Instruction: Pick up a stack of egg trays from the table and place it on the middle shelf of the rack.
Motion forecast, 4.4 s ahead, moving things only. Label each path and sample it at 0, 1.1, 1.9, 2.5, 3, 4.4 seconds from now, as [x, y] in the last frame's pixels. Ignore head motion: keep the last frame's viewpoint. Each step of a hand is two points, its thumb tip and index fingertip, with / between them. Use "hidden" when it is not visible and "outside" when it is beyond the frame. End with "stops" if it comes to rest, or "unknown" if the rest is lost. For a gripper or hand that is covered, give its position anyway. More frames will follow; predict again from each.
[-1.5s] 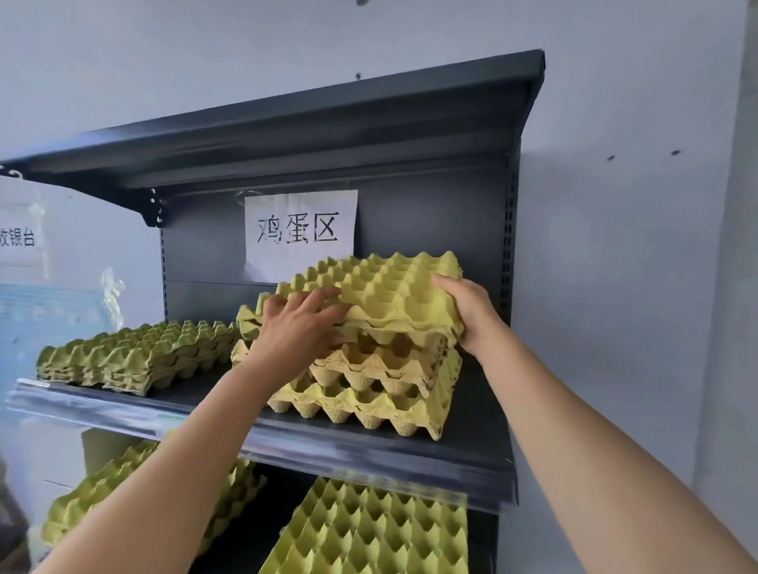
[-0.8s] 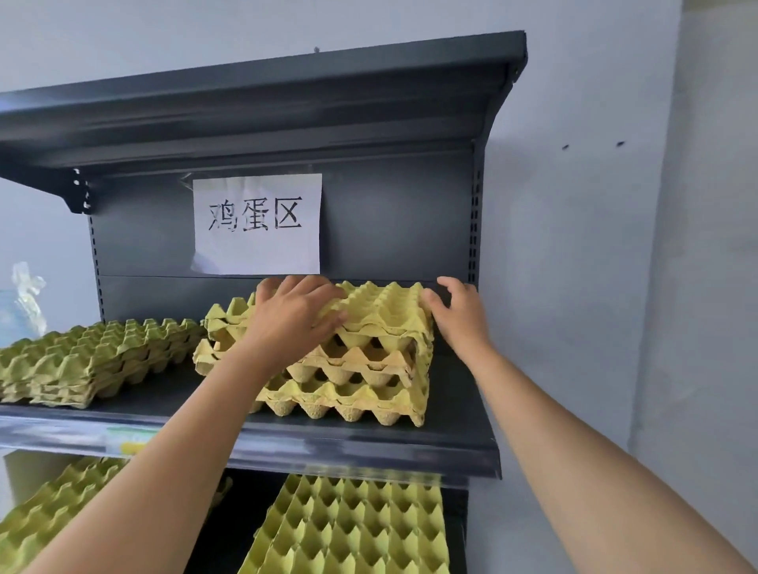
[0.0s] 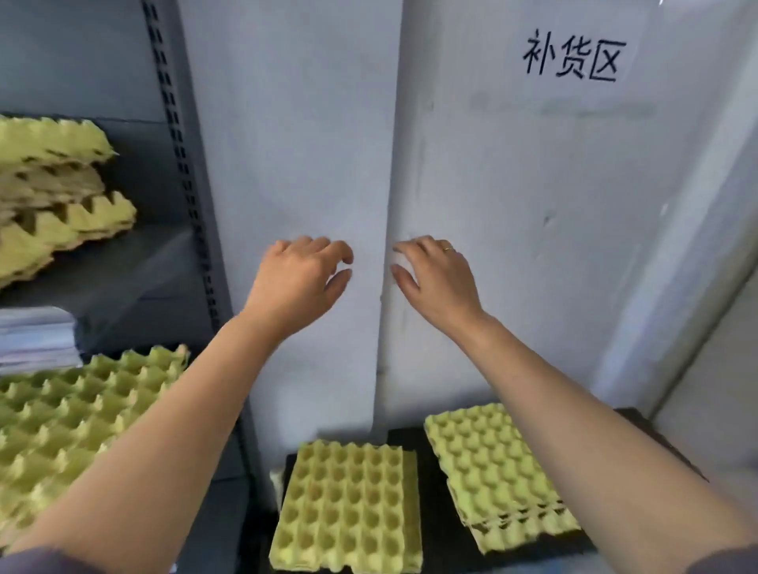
stack of yellow egg trays: [497, 459] [497, 459] [488, 466] [475, 385] [414, 375] [67, 419]
left hand: [345, 264]/[345, 252] [446, 432]/[448, 426] [469, 470]/[445, 468] [456, 388]/[432, 382] [420, 395]/[380, 385] outside
right hand: [396, 265]/[397, 246] [511, 440]/[512, 429] [540, 457]/[550, 458] [540, 375]/[547, 376] [500, 357]/[498, 359] [74, 410]/[110, 403]

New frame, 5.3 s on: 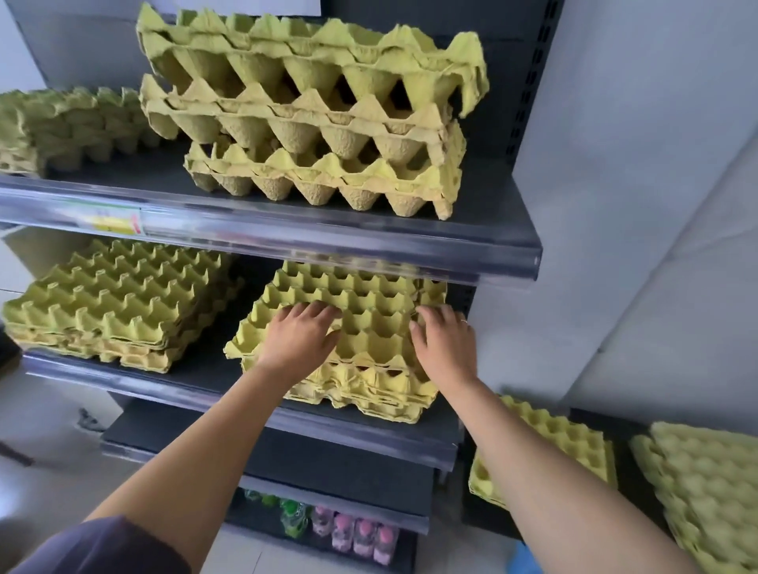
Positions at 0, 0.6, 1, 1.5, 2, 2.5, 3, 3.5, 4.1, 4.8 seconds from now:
stack of yellow egg trays: [551, 444] [551, 444] [551, 444] [551, 444] [545, 462] [569, 445] [621, 412] [661, 386] [682, 453] [327, 477]
left hand: [341, 329]/[337, 309] [561, 369]/[563, 360] [624, 435]/[626, 432] [547, 448]/[545, 440] [501, 462]/[470, 437] [523, 445]/[495, 428] [565, 409]/[529, 389] [590, 380]/[547, 355] [582, 434]/[540, 390] outside/[315, 525]
right hand: [413, 322]/[419, 311] [641, 394]/[635, 377] [721, 465]/[706, 447] [640, 488]/[638, 478] [594, 493]/[595, 493] [646, 489]/[633, 477] [713, 465]/[696, 435] outside/[740, 411] outside/[741, 447] [470, 473]/[461, 420]

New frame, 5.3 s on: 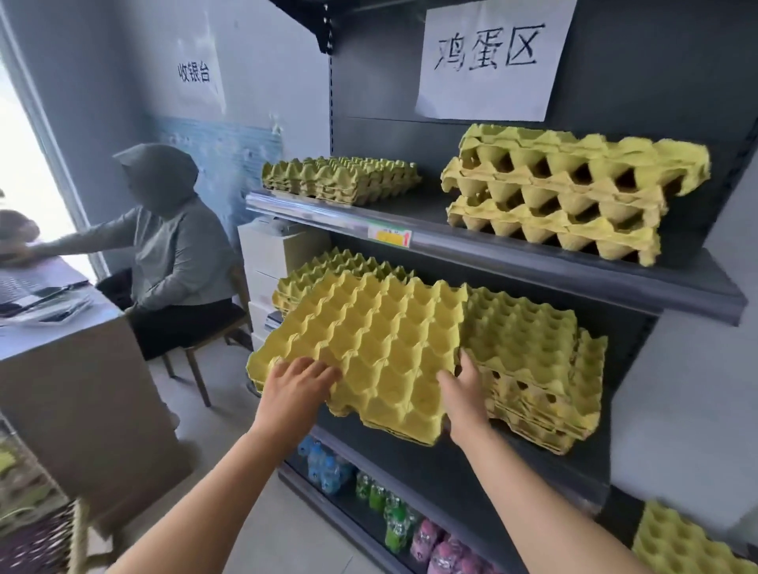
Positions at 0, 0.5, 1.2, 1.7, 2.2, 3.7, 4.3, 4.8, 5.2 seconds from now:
stack of yellow egg trays: [367, 349] [343, 297] [356, 299] [356, 296] [347, 275] stops
stack of yellow egg trays: [687, 547] [687, 547] [687, 547] [687, 547] [687, 547] [687, 547] outside outside outside
left hand: [309, 422]/[331, 389] [306, 313]/[319, 285] [323, 290]/[334, 267] [336, 282]/[343, 270] [383, 282]/[384, 283] outside outside/[664, 550] [656, 571]/[631, 558] [662, 567]/[637, 547]
right hand: [441, 372]/[458, 345] [397, 302]/[404, 288] [384, 284]/[405, 285] [387, 285]/[404, 279] [414, 295]/[424, 291] outside outside outside outside

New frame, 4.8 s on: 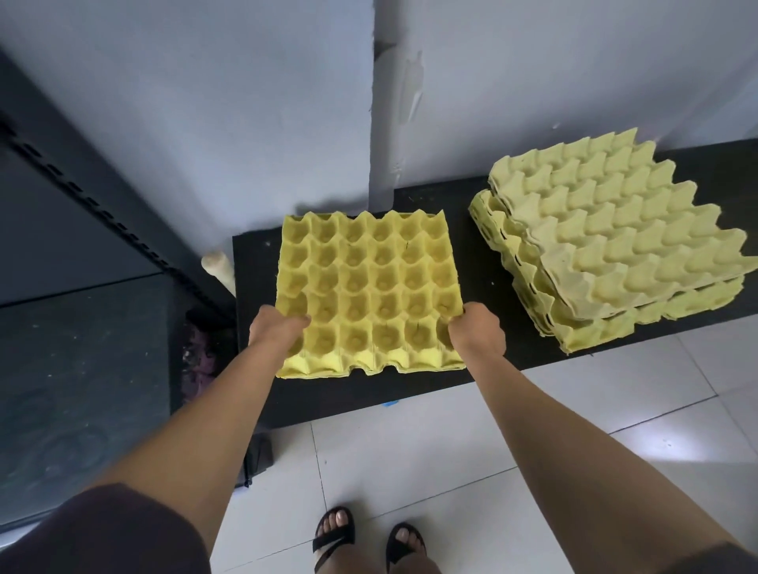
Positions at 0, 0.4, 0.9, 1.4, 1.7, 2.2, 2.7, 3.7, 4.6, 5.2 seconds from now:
stack of yellow egg trays: [368, 290] [368, 277] [377, 262] [412, 141] outside hidden hidden hidden hidden outside
left hand: [309, 316]/[287, 319] [308, 311]/[280, 307] [313, 294]/[277, 284] [271, 199]/[223, 144] [388, 299]/[439, 67] unknown
right hand: [462, 321]/[457, 322] [468, 310]/[462, 308] [481, 299]/[481, 297] [630, 182]/[625, 149] outside unknown

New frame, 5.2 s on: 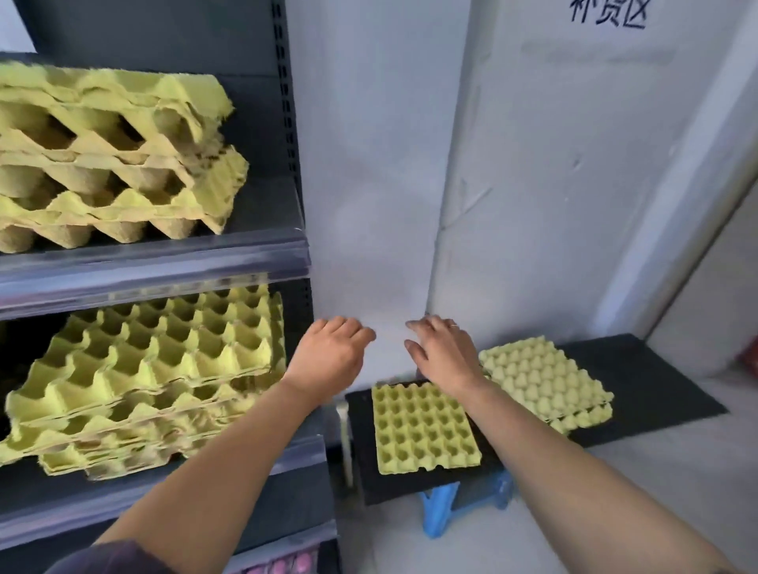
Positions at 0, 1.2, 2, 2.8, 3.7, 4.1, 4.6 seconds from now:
stack of yellow egg trays: [423, 426] [423, 426] [438, 392] [457, 336] [266, 372] [124, 381] [149, 341]
left hand: [349, 359]/[361, 347] [415, 422]/[409, 407] [409, 406]/[395, 388] [466, 382]/[467, 350] [300, 473]/[291, 405] [113, 475]/[121, 399] [119, 385]/[119, 329]
right hand: [408, 339]/[408, 321] [474, 426]/[477, 420] [469, 398]/[481, 392] [504, 339]/[513, 331] [352, 366]/[383, 321] [217, 392]/[251, 332] [193, 366]/[212, 332]

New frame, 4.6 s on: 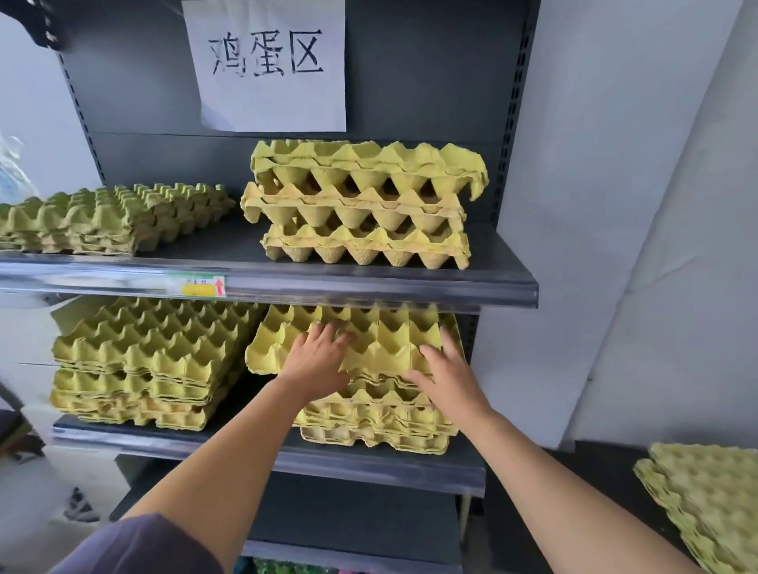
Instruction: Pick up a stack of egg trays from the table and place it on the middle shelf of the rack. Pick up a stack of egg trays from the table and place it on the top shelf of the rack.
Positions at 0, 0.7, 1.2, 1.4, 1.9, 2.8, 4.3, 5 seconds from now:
stack of pale yellow egg trays: [717, 491] [717, 491] [717, 491] [717, 491] [717, 491] outside [748, 409] [711, 303]
left hand: [349, 370]/[354, 327] [367, 369]/[369, 339] [554, 404]/[561, 395] [702, 422]/[706, 411] outside outside/[750, 491] [739, 409]/[717, 389] outside
right hand: [404, 370]/[416, 346] [418, 376]/[428, 350] [614, 421]/[614, 402] outside/[748, 439] outside outside outside outside

